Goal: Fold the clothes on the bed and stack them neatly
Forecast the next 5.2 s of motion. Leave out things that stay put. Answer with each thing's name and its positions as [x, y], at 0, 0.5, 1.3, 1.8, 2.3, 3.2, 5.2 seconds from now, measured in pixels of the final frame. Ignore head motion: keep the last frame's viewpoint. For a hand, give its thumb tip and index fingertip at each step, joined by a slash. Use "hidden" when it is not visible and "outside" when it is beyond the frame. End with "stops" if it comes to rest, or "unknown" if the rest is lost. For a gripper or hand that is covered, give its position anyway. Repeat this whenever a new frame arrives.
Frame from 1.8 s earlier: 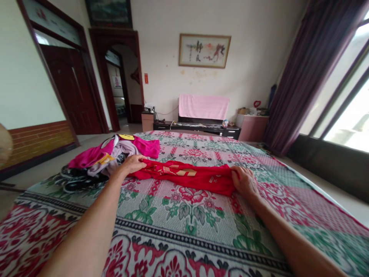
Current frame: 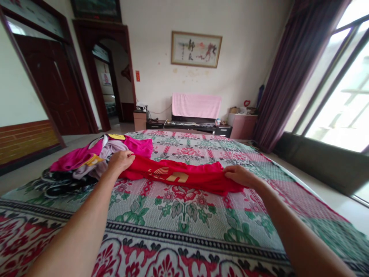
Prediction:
red printed T-shirt: [180, 175] [182, 175] [204, 187] [194, 120] [192, 146] [186, 151] [192, 162]
left hand: [134, 157]/[134, 156] [147, 163]/[148, 166] [148, 162]/[151, 164] unknown
right hand: [227, 175]/[222, 177] [223, 172]/[219, 172] [259, 184]/[253, 189] [267, 80]/[261, 77] [243, 155]/[239, 152] [243, 169]/[240, 166] [249, 168]/[250, 172]

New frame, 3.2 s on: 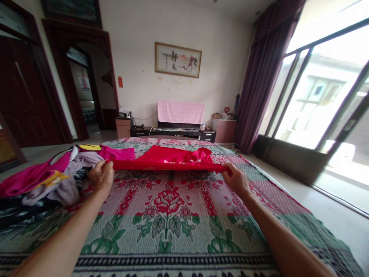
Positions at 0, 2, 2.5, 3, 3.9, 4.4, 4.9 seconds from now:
red printed T-shirt: [169, 159] [176, 170] [174, 170] [174, 170] [173, 171] [173, 170] [172, 167]
left hand: [111, 163]/[111, 163] [111, 173]/[109, 173] stops
right hand: [224, 173]/[221, 170] [230, 171]/[231, 175] unknown

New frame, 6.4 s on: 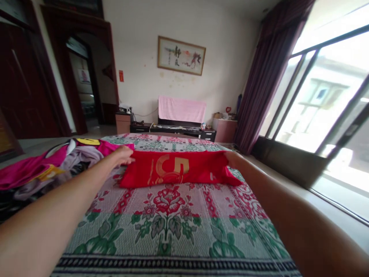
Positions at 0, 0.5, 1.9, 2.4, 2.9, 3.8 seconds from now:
red printed T-shirt: [183, 145] [186, 127] [181, 163] [183, 168] stops

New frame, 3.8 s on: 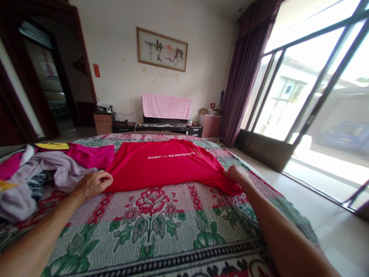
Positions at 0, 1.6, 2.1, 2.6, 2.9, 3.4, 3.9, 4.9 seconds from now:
left hand: [111, 180]/[111, 181] [96, 171]/[105, 168] [103, 173]/[109, 171] unknown
right hand: [224, 172]/[229, 176] [190, 176]/[187, 176] [191, 176]/[188, 176] [191, 176]/[188, 175] [191, 176]/[188, 175] [191, 176]/[188, 176] [191, 177]/[188, 175] [195, 180]/[189, 177]

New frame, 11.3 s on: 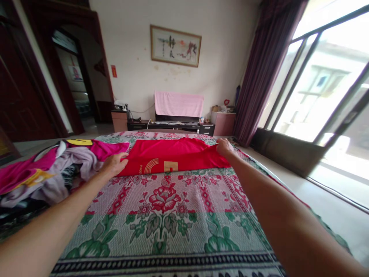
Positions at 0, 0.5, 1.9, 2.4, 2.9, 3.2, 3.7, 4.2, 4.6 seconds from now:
red printed T-shirt: [174, 155] [173, 156] [167, 169] [173, 175] [170, 176] stops
left hand: [127, 162]/[128, 157] [125, 178]/[131, 174] [96, 185]/[100, 187] [125, 178]/[124, 173] [138, 179]/[134, 172] stops
right hand: [217, 147]/[216, 145] [222, 168]/[216, 164] unknown

